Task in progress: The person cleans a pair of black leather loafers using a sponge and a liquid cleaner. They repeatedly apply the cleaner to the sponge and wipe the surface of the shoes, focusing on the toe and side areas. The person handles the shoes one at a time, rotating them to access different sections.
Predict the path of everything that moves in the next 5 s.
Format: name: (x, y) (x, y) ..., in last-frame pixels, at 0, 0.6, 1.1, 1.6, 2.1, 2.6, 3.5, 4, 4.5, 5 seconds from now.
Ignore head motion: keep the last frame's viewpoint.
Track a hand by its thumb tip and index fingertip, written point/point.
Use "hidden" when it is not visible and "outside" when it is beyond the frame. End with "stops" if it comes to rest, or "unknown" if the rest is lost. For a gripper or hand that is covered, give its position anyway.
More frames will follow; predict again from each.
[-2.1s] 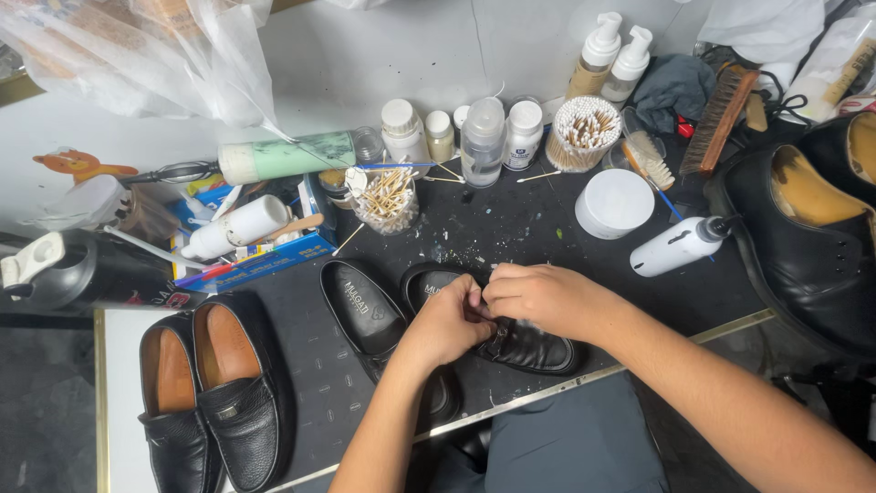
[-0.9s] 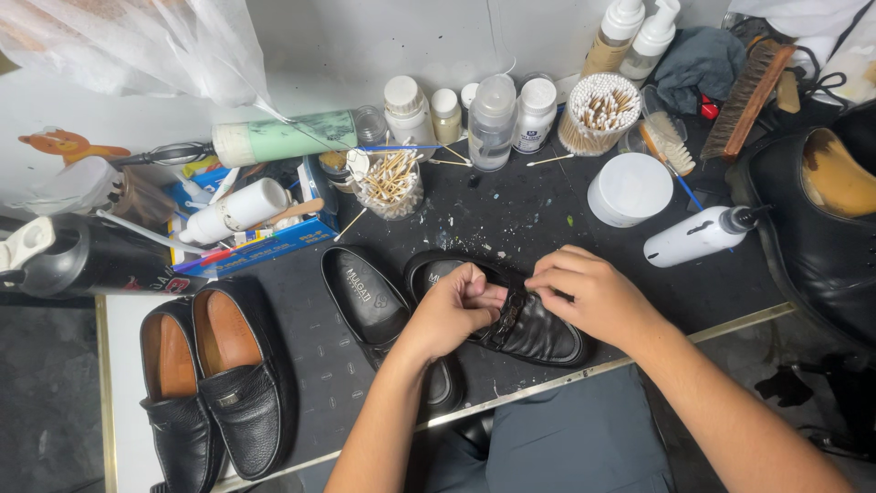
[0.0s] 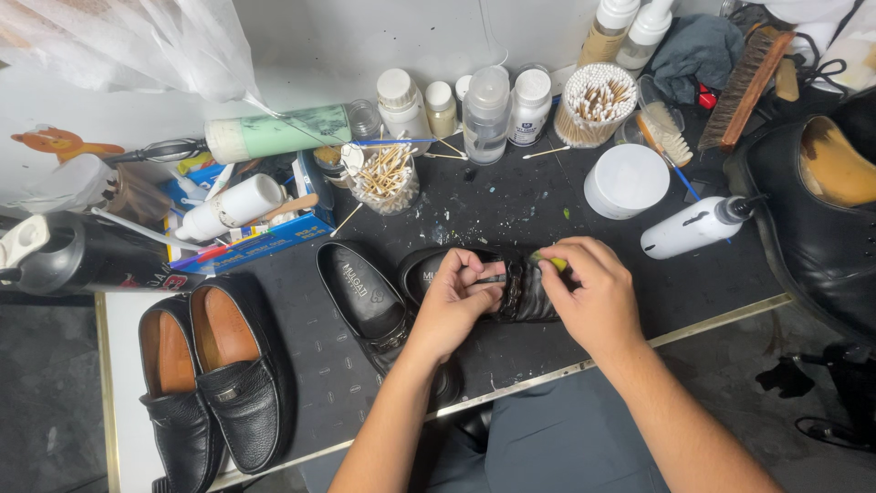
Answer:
black loafer with metal buckle: (504, 285) (503, 282) (504, 276) (501, 276) (503, 277) (504, 276) (500, 277) (511, 278) (521, 276) (520, 280)
small yellow and black sponge: (553, 266) (526, 286) (514, 263) (507, 268) (515, 298) (501, 313) (558, 298) (573, 285) (565, 297) (577, 294)
left hand: (496, 289)/(481, 270) (504, 286)/(499, 266) (500, 288)/(494, 256) (499, 295)/(499, 255) (498, 294)/(503, 256) (491, 279)/(502, 254) (459, 275)/(452, 270) (503, 270)/(476, 250) (531, 242)/(520, 202) (520, 241)/(529, 212)
right hand: (544, 264)/(545, 251) (527, 294)/(531, 286) (521, 267)/(527, 267) (524, 266)/(545, 274) (529, 303)/(538, 290) (509, 330)/(503, 312) (563, 320)/(557, 294) (570, 298)/(569, 280) (569, 315)/(566, 300) (580, 302)/(579, 294)

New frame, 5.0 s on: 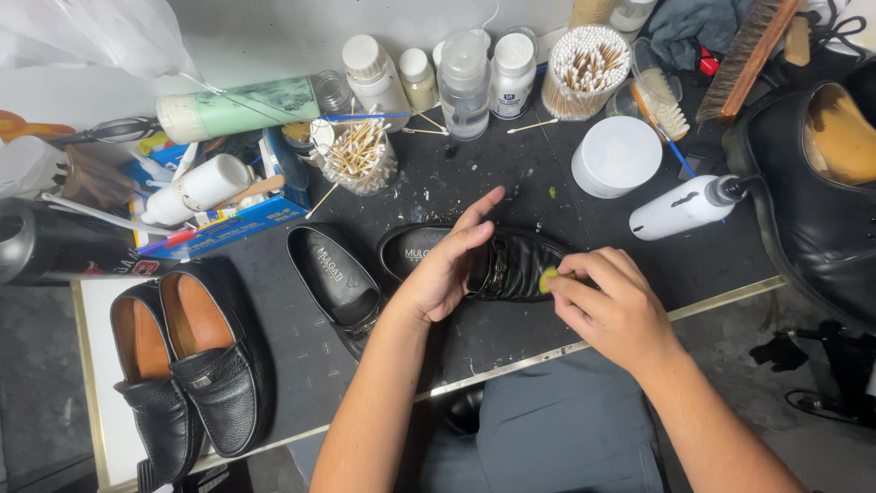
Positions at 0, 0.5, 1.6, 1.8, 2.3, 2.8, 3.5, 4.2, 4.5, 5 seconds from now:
black loafer with metal buckle: (490, 266) (488, 271) (405, 310) (413, 305) (248, 424) (210, 460) (320, 320) (328, 308) (326, 292) (332, 299)
black loafer with metal buckle: (342, 294) (342, 294) (342, 294) (342, 294) (342, 294) (342, 294) (497, 283) (507, 280) stops
small yellow and black sponge: (550, 281) (519, 298) (559, 262) (574, 260) (587, 269) (407, 296) (554, 306) (575, 215) (567, 213) (561, 211)
left hand: (486, 226)/(503, 191) (509, 242)/(518, 198) (243, 276)/(379, 194) (249, 260)/(388, 187) (35, 442)/(290, 286) outside/(251, 368) (372, 372)/(351, 299) (394, 374)/(274, 359) (377, 346)/(272, 344) (467, 382)/(432, 344)
right hand: (554, 289)/(551, 281) (522, 316)/(521, 302) (571, 274)/(566, 250) (592, 269)/(582, 246) (611, 266)/(586, 246) (423, 293)/(400, 294) (566, 308)/(538, 306) (599, 214)/(573, 208) (592, 211)/(567, 208) (586, 205)/(558, 197)

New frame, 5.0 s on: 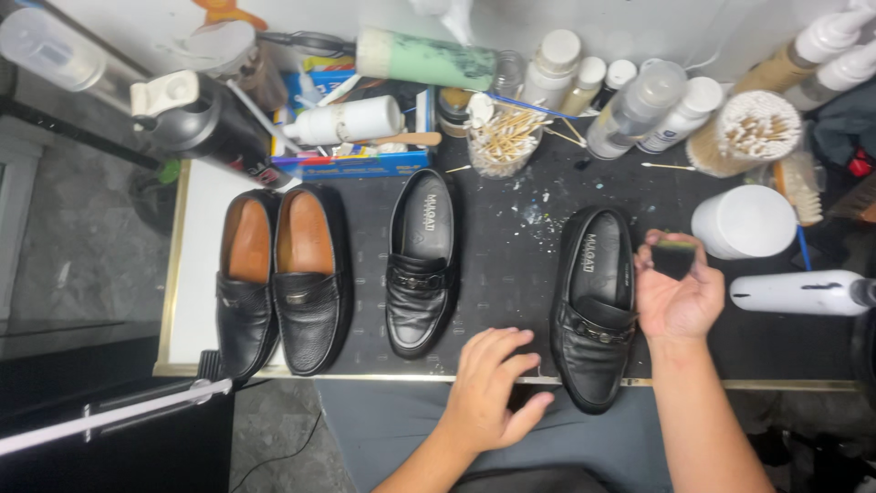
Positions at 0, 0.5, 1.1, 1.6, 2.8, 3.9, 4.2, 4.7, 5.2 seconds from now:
black loafer with metal buckle: (594, 308) (565, 285) (581, 285) (559, 265) stops
small yellow and black sponge: (672, 259) (661, 248) (658, 264) (736, 333) (648, 288) (639, 286) stops
white squeeze bottle with black nozzle: (802, 293) (802, 293) (802, 293) (802, 293) (807, 309) (789, 308) (795, 312) (800, 321) (823, 331)
left hand: (548, 397)/(529, 351) (592, 345)/(582, 304) (610, 312)/(599, 283) (731, 362)/(722, 297) (636, 307)/(634, 273) (634, 304)/(626, 273) stops
right hand: (703, 262)/(673, 244) (693, 255)/(675, 229) (677, 277)/(673, 252) (735, 356)/(741, 328) (865, 332)/(817, 286) (783, 316)/(789, 282) (780, 320)/(794, 289) (779, 328)/(798, 300) (797, 339)/(818, 312)

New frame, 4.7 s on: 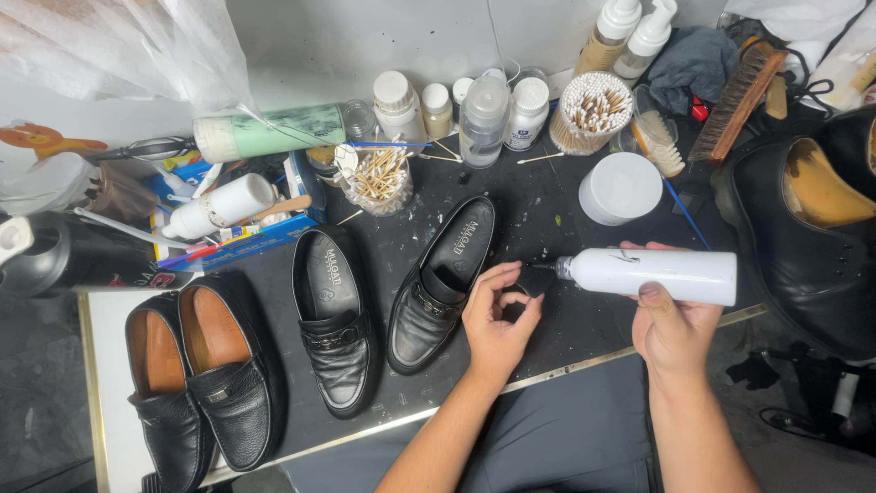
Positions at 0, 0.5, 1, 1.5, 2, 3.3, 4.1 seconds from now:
black loafer with metal buckle: (441, 285) (441, 285) (441, 285) (441, 285) (441, 285) (466, 316) (464, 316)
small yellow and black sponge: (534, 278) (532, 276) (530, 276) (531, 284) (538, 283) (527, 247) (518, 252)
white squeeze bottle with black nozzle: (649, 275) (668, 279) (662, 261) (658, 240) stops
left hand: (537, 298)/(519, 271) (536, 294)/(517, 270) (533, 295)/(512, 272) (536, 306)/(518, 277) (545, 307)/(525, 277) (442, 281)/(449, 302) (431, 282)/(444, 304)
right hand: (645, 284)/(656, 252) (665, 288)/(676, 258) (683, 258)/(660, 240) (677, 233)/(629, 236) (590, 296)/(574, 296) (539, 260)/(535, 236) (526, 258)/(525, 243)

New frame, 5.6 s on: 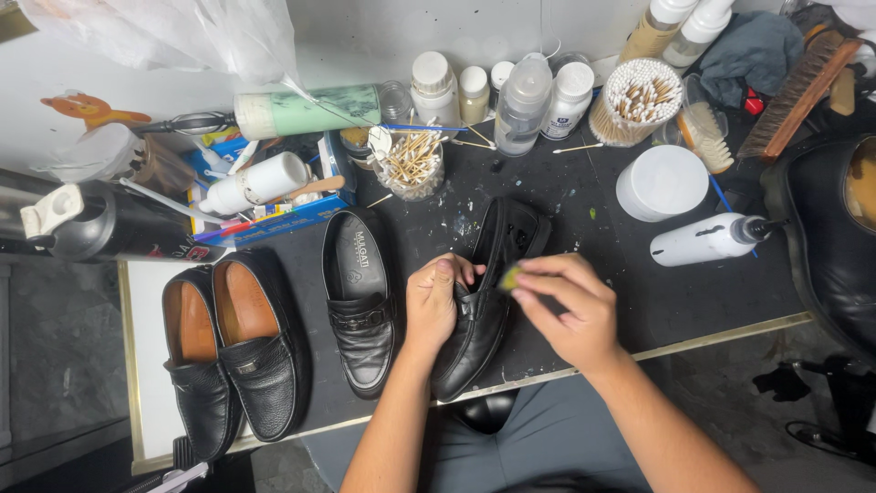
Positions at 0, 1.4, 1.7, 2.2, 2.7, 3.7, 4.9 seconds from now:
black loafer with metal buckle: (490, 297) (508, 277) (511, 274) (510, 274) (508, 290) (506, 299) (509, 300)
small yellow and black sponge: (512, 279) (490, 372) (490, 373) (524, 312) (569, 225) (525, 269) (551, 212)
left hand: (443, 259)/(460, 287) (470, 236)/(484, 263) (474, 238)/(488, 266) (469, 237)/(485, 266) (470, 248)/(483, 284) (485, 247)/(497, 282) (497, 256)/(516, 285)
right hand: (517, 291)/(522, 276) (500, 386)/(499, 370) (498, 392)/(490, 371) (523, 328)/(522, 314) (571, 239)/(577, 217) (537, 279)/(534, 265) (561, 218)/(558, 202)

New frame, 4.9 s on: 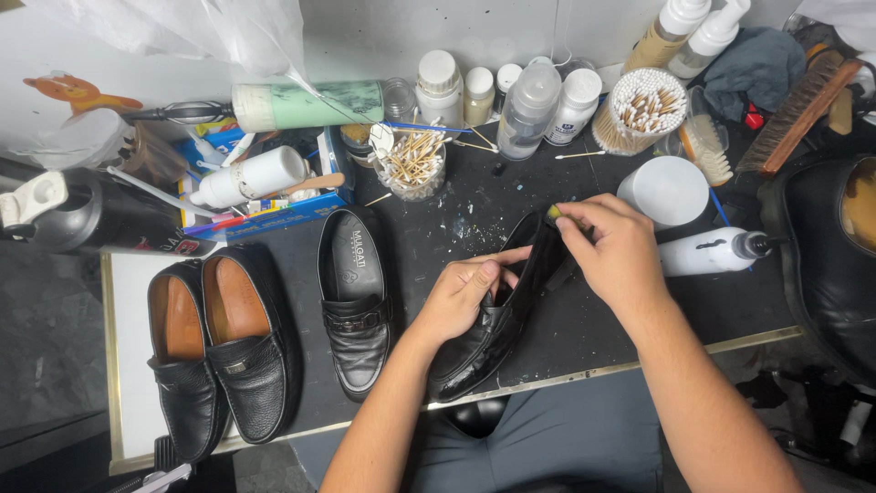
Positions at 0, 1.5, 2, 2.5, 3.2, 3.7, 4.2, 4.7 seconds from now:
black loafer with metal buckle: (506, 304) (505, 292) (504, 293) (500, 293) (498, 292) (520, 275) (515, 269) (516, 269)
small yellow and black sponge: (552, 215) (495, 318) (479, 348) (481, 332) (508, 306) (526, 313) (518, 331) (499, 355)
left hand: (496, 258)/(514, 288) (456, 245)/(467, 286) (462, 245)/(470, 283) (456, 242)/(466, 282) (442, 237)/(462, 282) (491, 236)/(507, 267) (472, 229)/(493, 261) (478, 226)/(502, 258)
right hand: (562, 222)/(559, 205) (498, 332)/(494, 319) (479, 363)/(471, 346) (484, 350)/(485, 335) (517, 311)/(514, 303) (535, 321)/(530, 308) (529, 341)/(523, 326) (519, 367)/(508, 351)

